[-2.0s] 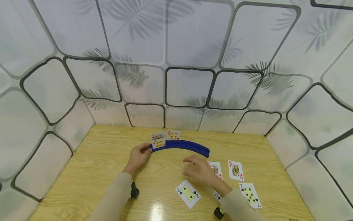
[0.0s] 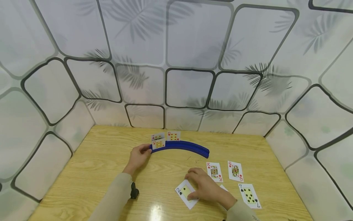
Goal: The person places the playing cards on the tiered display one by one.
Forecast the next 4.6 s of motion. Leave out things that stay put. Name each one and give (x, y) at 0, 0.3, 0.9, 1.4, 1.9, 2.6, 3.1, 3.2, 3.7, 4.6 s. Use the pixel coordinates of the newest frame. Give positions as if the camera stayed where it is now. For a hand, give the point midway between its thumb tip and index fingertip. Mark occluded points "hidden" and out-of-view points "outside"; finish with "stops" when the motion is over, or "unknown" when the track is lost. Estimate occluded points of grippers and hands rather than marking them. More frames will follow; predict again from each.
two of clubs playing card: (188, 194) (188, 192) (187, 187) (184, 175) (182, 160) (179, 149) (177, 144) (176, 144) stops
right hand: (185, 188) (186, 185) (186, 177) (186, 166) (185, 155) (183, 146) (181, 142) (181, 142) stops

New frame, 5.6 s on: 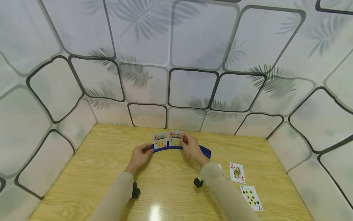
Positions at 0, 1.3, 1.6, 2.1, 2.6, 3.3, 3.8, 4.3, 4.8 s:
king of diamonds playing card: (216, 173) (216, 173) (216, 173) (216, 173) (216, 173) (217, 172) (217, 171) (217, 170) (212, 159)
right hand: (180, 141) (201, 148) (207, 152) (215, 162) (217, 168) (217, 169) (217, 167) (220, 164) (218, 155)

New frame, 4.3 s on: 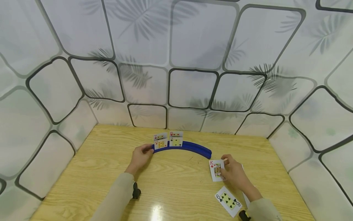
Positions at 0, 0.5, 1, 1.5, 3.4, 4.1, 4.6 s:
king of diamonds playing card: (218, 170) (212, 159) (207, 148) (201, 142) (193, 138) stops
right hand: (221, 164) (218, 155) (211, 147) (205, 141) (196, 138) stops

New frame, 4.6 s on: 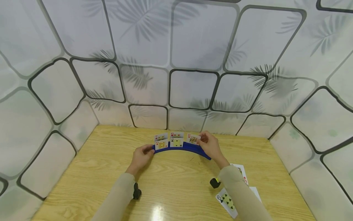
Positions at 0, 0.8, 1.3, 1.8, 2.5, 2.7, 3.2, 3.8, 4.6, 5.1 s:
right hand: (197, 139) (207, 143) (216, 147) (226, 152) (236, 161) (237, 163) (239, 167) (239, 169) (239, 168) (242, 163)

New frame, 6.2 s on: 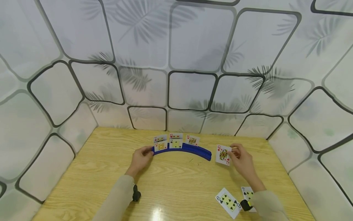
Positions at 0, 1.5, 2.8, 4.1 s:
queen of diamonds playing card: (223, 155) (200, 147) (192, 146) (192, 146)
right hand: (229, 149) (205, 144) (197, 144) (196, 145)

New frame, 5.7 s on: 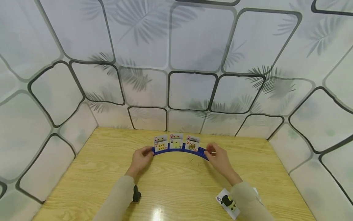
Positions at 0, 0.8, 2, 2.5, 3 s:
right hand: (205, 150) (220, 168) (224, 193) stops

